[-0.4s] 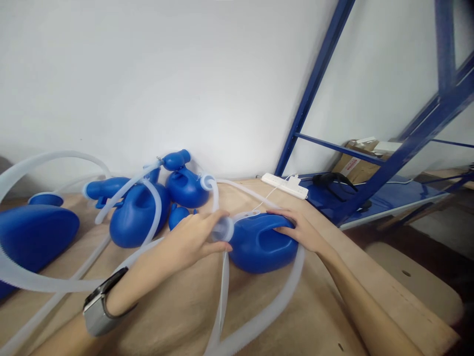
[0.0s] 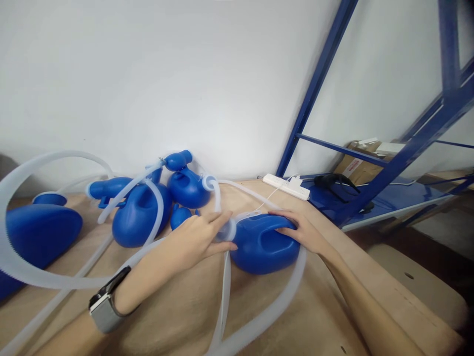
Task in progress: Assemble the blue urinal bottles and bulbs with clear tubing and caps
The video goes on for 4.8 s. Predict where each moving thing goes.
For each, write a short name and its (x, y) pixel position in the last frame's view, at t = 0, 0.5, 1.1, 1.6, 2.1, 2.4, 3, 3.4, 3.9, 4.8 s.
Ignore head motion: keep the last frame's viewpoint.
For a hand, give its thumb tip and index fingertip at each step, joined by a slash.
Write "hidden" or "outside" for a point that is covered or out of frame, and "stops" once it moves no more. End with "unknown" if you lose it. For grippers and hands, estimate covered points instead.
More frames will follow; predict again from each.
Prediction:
left hand: (234, 246)/(232, 216) (239, 232)/(222, 216) (239, 216)/(219, 217) (246, 228)/(223, 218) (240, 222)/(226, 219) (237, 228)/(230, 219) (242, 236)/(229, 219) (240, 228)/(227, 219) (245, 232)/(247, 211) (243, 235)/(245, 223)
right hand: (273, 226)/(267, 212) (273, 226)/(266, 213) (271, 226)/(264, 215) (273, 227)/(267, 215) (273, 226)/(266, 215) (273, 227)/(266, 215) (272, 228)/(266, 215) (274, 229)/(268, 218) (272, 229)/(267, 218) (267, 232)/(250, 214)

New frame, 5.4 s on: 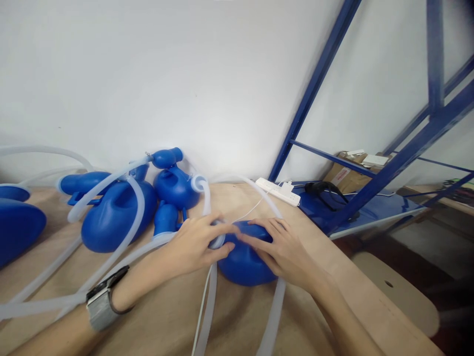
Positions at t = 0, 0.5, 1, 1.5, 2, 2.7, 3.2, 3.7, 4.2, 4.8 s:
blue urinal bottle: (248, 257) (246, 257) (248, 259) (247, 260) (250, 260) (249, 262) (246, 262) (256, 266) stops
clear corrugated tube: (275, 318) (275, 318) (275, 318) (275, 318) (275, 318) (275, 318) (275, 318) (275, 318) (303, 332) (284, 336)
blue bulb with handle and lid: (165, 220) (165, 220) (165, 220) (165, 220) (165, 220) (165, 220) (167, 217) (168, 215) (146, 185) (170, 189)
left hand: (230, 241)/(238, 232) (228, 239)/(233, 233) (230, 241)/(237, 228) (229, 238)/(232, 233) (227, 238)/(232, 232) (230, 238)/(230, 233) (210, 223)/(216, 204) (178, 232)/(173, 204) (152, 185)/(145, 149) (173, 182)/(169, 160)
right hand: (257, 243)/(235, 235) (257, 243)/(234, 235) (258, 243)/(234, 237) (257, 243)/(233, 236) (257, 243)/(234, 235) (257, 244)/(234, 238) (256, 241)/(239, 226) (274, 213)/(277, 200) (321, 205)/(332, 203) (295, 217)/(298, 198)

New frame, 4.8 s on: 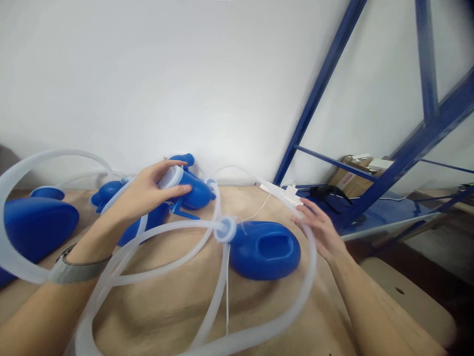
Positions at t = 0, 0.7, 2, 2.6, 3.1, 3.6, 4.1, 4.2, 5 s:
clear corrugated tube: (290, 315) (273, 299) (280, 302) (271, 314) (250, 327) (246, 321) (245, 322) (246, 323) (235, 328)
blue bulb with handle and lid: (190, 190) (188, 189) (199, 214) (206, 203) (217, 210) (198, 191) (205, 191) stops
left hand: (193, 184)/(187, 165) (191, 187)/(185, 168) (199, 223)/(199, 202) (205, 214)/(215, 198) (203, 224)/(226, 214) (187, 203)/(182, 171) (194, 209)/(189, 176) (195, 208)/(188, 179) (201, 205)/(195, 177)
right hand: (300, 217)/(302, 200) (293, 179)/(296, 187) (297, 180)/(290, 182) (213, 218)/(218, 179) (275, 176)/(245, 181) (289, 168)/(279, 176) (270, 175)/(271, 177) (266, 180)/(269, 180) (267, 178)/(268, 181)

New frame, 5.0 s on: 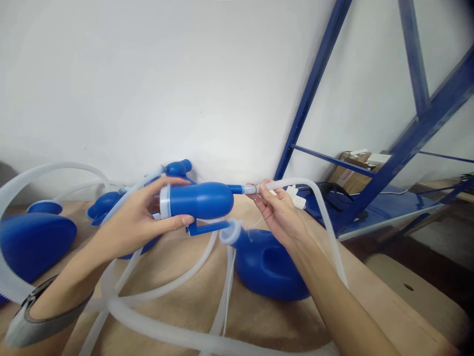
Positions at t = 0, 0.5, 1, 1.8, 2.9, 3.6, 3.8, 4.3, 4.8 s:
clear corrugated tube: (230, 347) (205, 343) (230, 340) (235, 343) (209, 351) (201, 350) (201, 348) (196, 349) (197, 344)
blue bulb with handle and lid: (200, 201) (201, 203) (205, 198) (203, 212) (214, 225) (215, 252) (216, 248) (214, 229) (214, 228)
left hand: (195, 214)/(189, 185) (195, 220)/(190, 185) (172, 207)/(206, 198) (180, 224)/(201, 201) (188, 229)/(209, 214) (220, 266)/(209, 232) (218, 260)/(208, 227) (201, 231)/(209, 212) (187, 222)/(212, 222)
right hand: (261, 182)/(264, 184) (257, 184)/(263, 190) (257, 185)/(263, 191) (250, 206)/(239, 200) (256, 196)/(273, 229) (253, 200)/(264, 236) (255, 199)/(264, 234) (253, 200)/(261, 234) (247, 208)/(252, 241)

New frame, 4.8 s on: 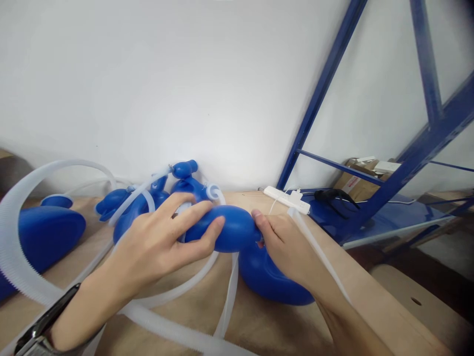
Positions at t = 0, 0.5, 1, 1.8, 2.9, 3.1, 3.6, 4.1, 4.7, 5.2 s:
clear corrugated tube: (204, 342) (203, 347) (200, 350) (193, 345) (193, 342) stops
blue bulb with handle and lid: (222, 228) (215, 219) (200, 199) (204, 204) stops
left hand: (195, 221)/(220, 222) (198, 219)/(214, 205) (193, 206)/(193, 181) (195, 210)/(198, 186) (194, 212)/(196, 187) (194, 212)/(196, 187) (196, 214)/(198, 189) (199, 215)/(201, 192) (193, 212)/(205, 194) (193, 213)/(203, 192)
right hand: (255, 210)/(258, 244) (264, 198)/(256, 215) (260, 194)/(234, 197) (249, 204)/(237, 210) (262, 199)/(236, 212) (256, 203)/(237, 208) (254, 203)/(241, 210) (248, 204)/(241, 216) (247, 206)/(239, 222) (249, 205)/(241, 223)

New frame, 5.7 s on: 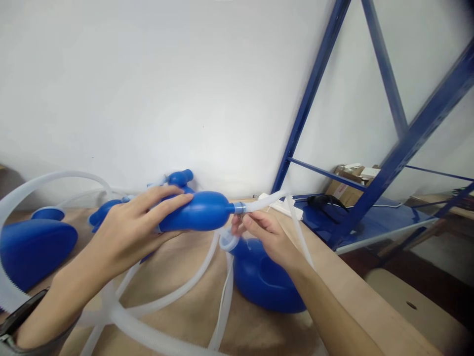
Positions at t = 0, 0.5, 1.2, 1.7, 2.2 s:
blue urinal bottle: (267, 279) (267, 279) (275, 271) (272, 269) (271, 274)
clear corrugated tube: (181, 348) (180, 347) hidden hidden (240, 336)
blue bulb with handle and lid: (197, 212) (199, 213) hidden hidden (230, 222)
right hand: (242, 214)/(230, 225) (246, 210)/(237, 221) (279, 263)/(277, 248) (280, 263)/(279, 249) (270, 265)/(279, 254)

